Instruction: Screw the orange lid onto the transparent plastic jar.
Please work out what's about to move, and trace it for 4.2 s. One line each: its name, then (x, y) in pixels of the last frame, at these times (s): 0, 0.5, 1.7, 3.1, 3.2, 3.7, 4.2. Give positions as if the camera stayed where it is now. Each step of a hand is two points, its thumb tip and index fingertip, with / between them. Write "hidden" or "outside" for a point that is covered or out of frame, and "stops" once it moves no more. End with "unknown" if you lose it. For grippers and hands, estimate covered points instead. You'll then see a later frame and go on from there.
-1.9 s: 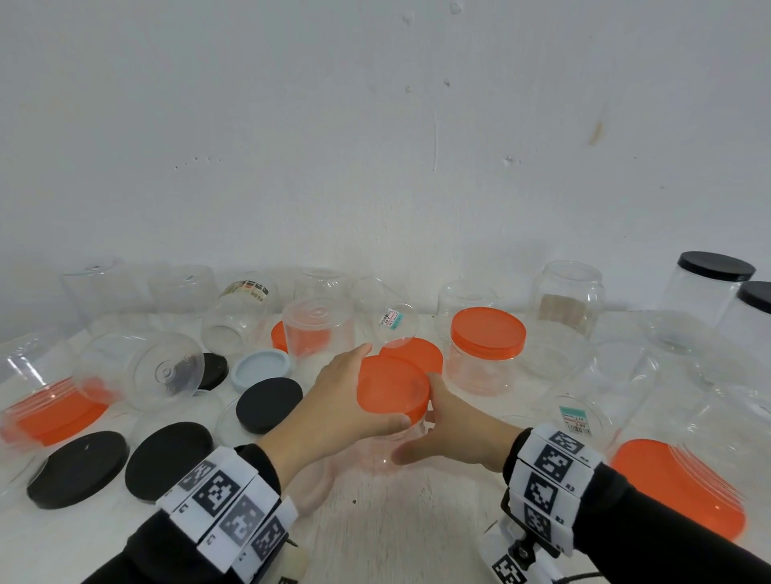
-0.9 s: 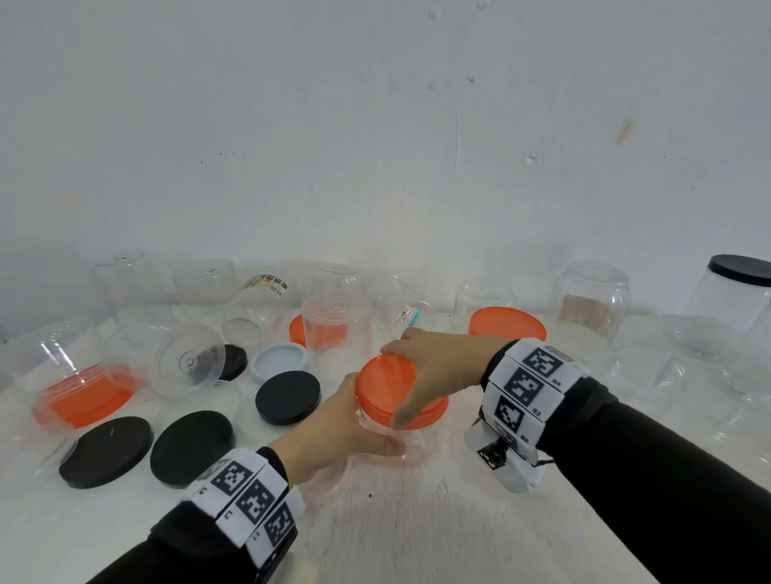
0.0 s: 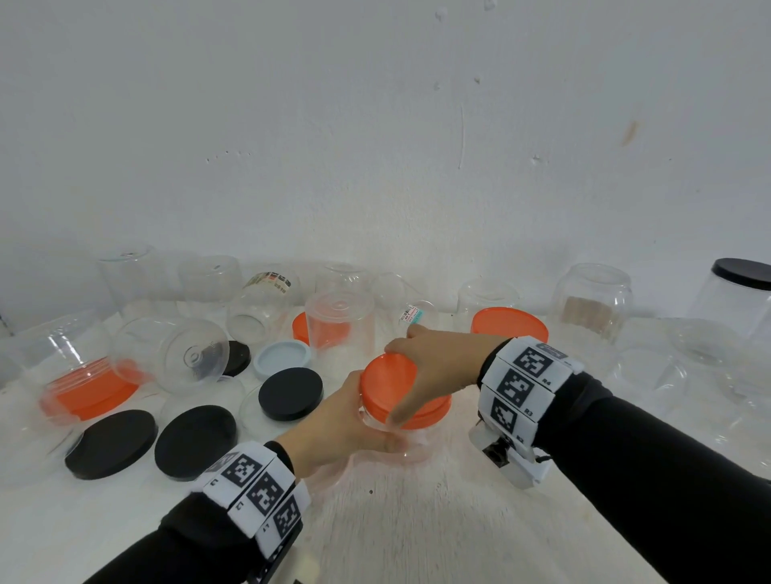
right hand: (384, 425)/(386, 354) (375, 411)/(378, 355) (386, 425)/(371, 350) (389, 427)/(375, 353) (394, 426)/(375, 353) (373, 419)/(388, 354) (371, 418)/(390, 356)

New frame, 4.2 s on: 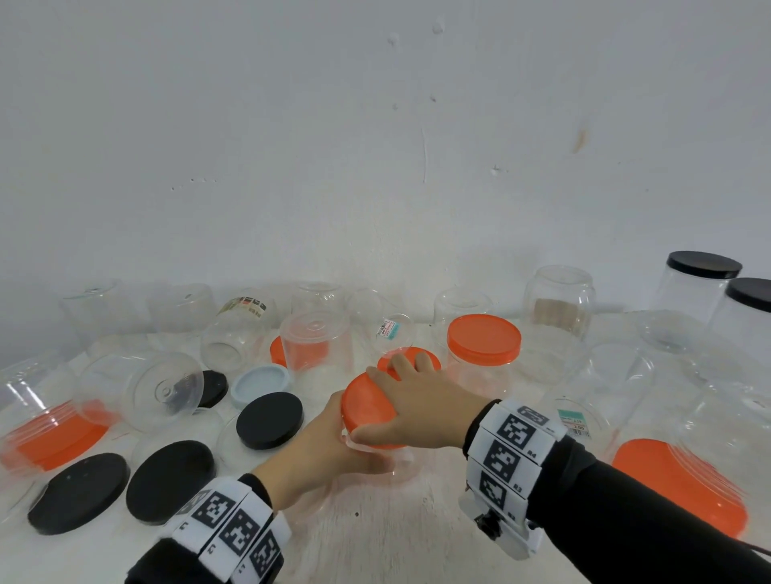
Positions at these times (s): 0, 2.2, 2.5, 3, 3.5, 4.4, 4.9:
orange lid: (377, 411) (399, 349) (424, 257) (456, 276) (456, 300) (449, 302) (449, 302)
transparent plastic jar: (381, 456) hidden (429, 301) (455, 304) (448, 314) (438, 332) (438, 332)
transparent plastic jar: (463, 308) (455, 297) (483, 245) (540, 212) (535, 263) (518, 350) (513, 379)
left hand: (394, 465)/(365, 387) (421, 383)/(387, 306) (453, 282)/(404, 226) (475, 294)/(429, 250) (450, 313)/(426, 287) (432, 388)/(408, 347) (444, 386)/(394, 354)
right hand: (350, 437)/(367, 372) (445, 309)/(452, 282) (463, 261)/(471, 211) (536, 241)/(551, 168) (540, 303)/(543, 214) (540, 375)/(532, 317) (532, 391)/(527, 351)

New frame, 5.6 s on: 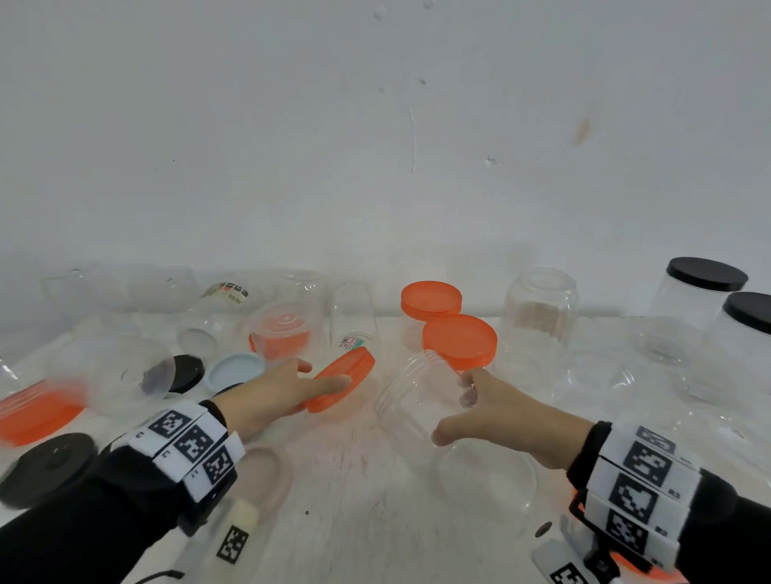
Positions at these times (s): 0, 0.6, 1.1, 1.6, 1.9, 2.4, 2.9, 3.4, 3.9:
orange lid: (341, 379) (330, 377) (357, 394) (354, 401) (350, 405) stops
transparent plastic jar: (425, 403) (350, 429) (345, 454) (336, 463) stops
left hand: (351, 381)/(313, 365) (318, 401)/(298, 354) (350, 437)/(326, 355) (348, 456)/(309, 350) (338, 477)/(328, 389) (337, 476)/(326, 392) stops
right hand: (429, 437)/(447, 381) (349, 482)/(374, 390) (346, 467)/(373, 388) (352, 457)/(372, 361) (316, 456)/(313, 358) (319, 460)/(302, 374) (310, 457)/(299, 372) (315, 454)/(294, 380) (311, 454)/(309, 373)

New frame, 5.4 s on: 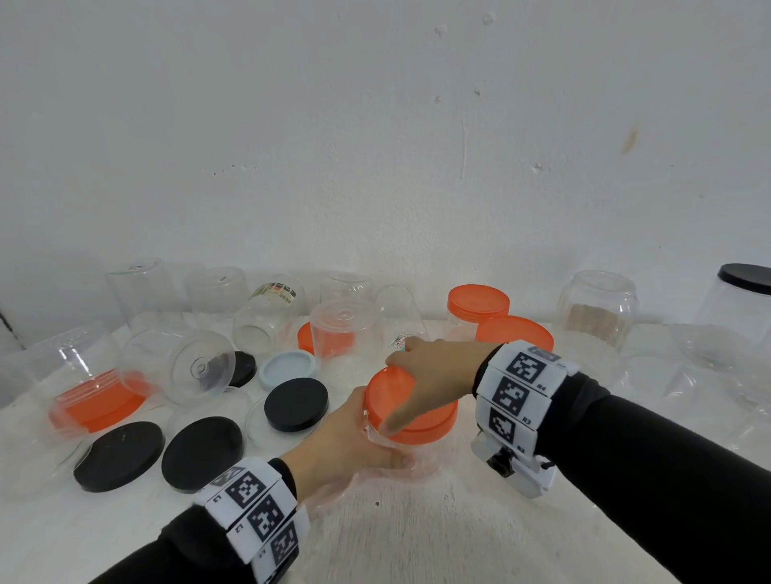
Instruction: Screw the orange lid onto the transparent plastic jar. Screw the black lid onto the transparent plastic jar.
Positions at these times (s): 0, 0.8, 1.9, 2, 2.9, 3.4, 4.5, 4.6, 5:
orange lid: (410, 405) (408, 409) (361, 353) (352, 335) (421, 322) (450, 314) (446, 325) stops
transparent plastic jar: (407, 455) (407, 458) (376, 434) (369, 421) (419, 385) (436, 361) (431, 367) stops
tall transparent jar with label: (400, 317) (400, 317) (400, 317) (400, 317) (449, 291) (502, 306) (434, 397) (433, 403) (414, 394)
black lid: (296, 405) (296, 405) (296, 405) (296, 405) (296, 405) (296, 405) (292, 403) (292, 401) (335, 374)
left hand: (412, 465)/(394, 391) (415, 466)/(393, 389) (386, 450)/(360, 381) (377, 438)/(353, 374) (434, 392)/(397, 345) (441, 364)/(403, 332) (324, 404)/(292, 378) (324, 404)/(293, 379) (368, 371)/(350, 350)
right hand: (379, 435)/(385, 366) (398, 442)/(372, 366) (403, 324)/(421, 309) (396, 326)/(422, 314) (449, 293)/(471, 287) (514, 306)/(521, 308) (443, 463)/(440, 395) (432, 466)/(436, 394) (413, 460)/(424, 379)

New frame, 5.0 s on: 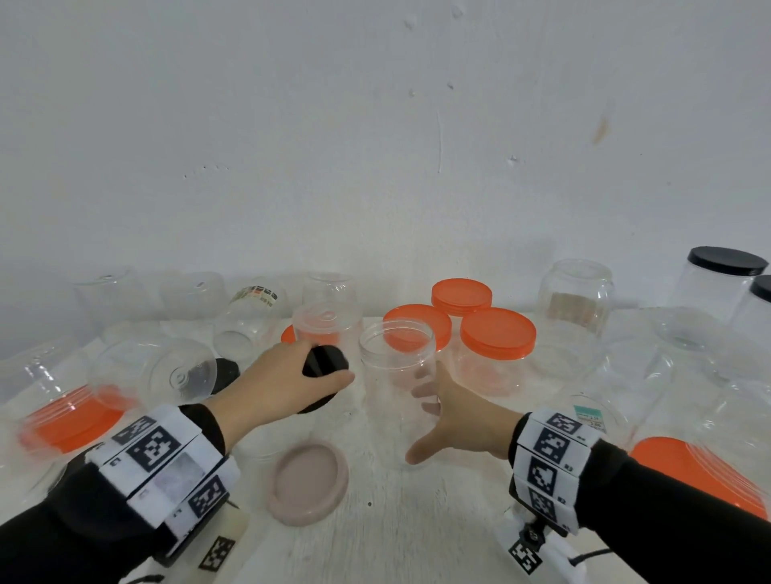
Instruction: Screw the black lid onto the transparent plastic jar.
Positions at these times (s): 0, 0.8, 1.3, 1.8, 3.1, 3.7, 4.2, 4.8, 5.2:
tall transparent jar with label: (401, 391) (413, 407) (416, 407) (410, 413) (413, 417) stops
black lid: (319, 376) (423, 338) (423, 342) (410, 345) (410, 351) stops
left hand: (353, 370)/(335, 351) (451, 362)/(430, 330) (451, 371)/(421, 309) (423, 408)/(397, 330) (435, 406)/(405, 338) stops
right hand: (403, 457)/(411, 375) (398, 413)/(407, 331) (401, 412)/(411, 336) (428, 382)/(423, 302) (395, 387)/(375, 335) (404, 371)/(377, 344) (377, 382)/(393, 335) (395, 392)/(375, 341) (380, 389)/(385, 337)

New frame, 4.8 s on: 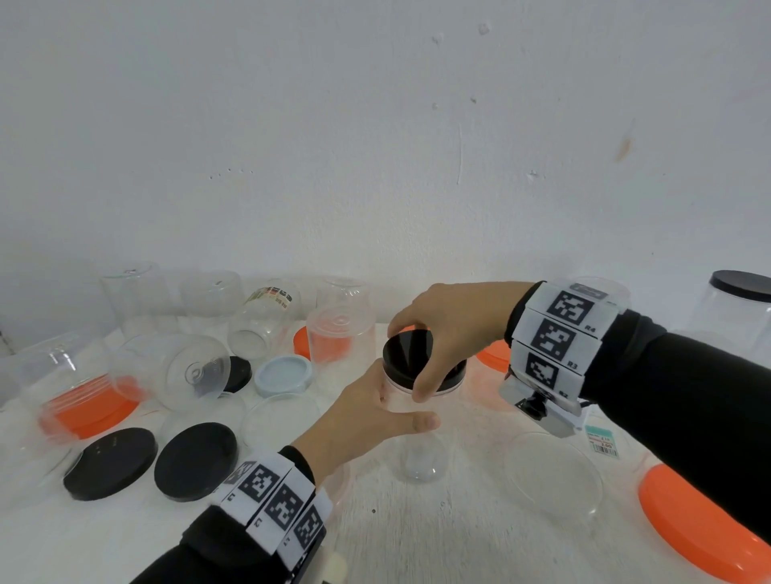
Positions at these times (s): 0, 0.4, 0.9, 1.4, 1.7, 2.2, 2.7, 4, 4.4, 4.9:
right hand: (406, 400)/(388, 349) (391, 397)/(398, 345) (395, 397)/(392, 346) (411, 399)/(375, 347) (392, 399)/(387, 346) (388, 398)/(398, 348) (383, 394)/(390, 346) (410, 398)/(374, 346) (386, 384)/(392, 341) (381, 382)/(394, 341)

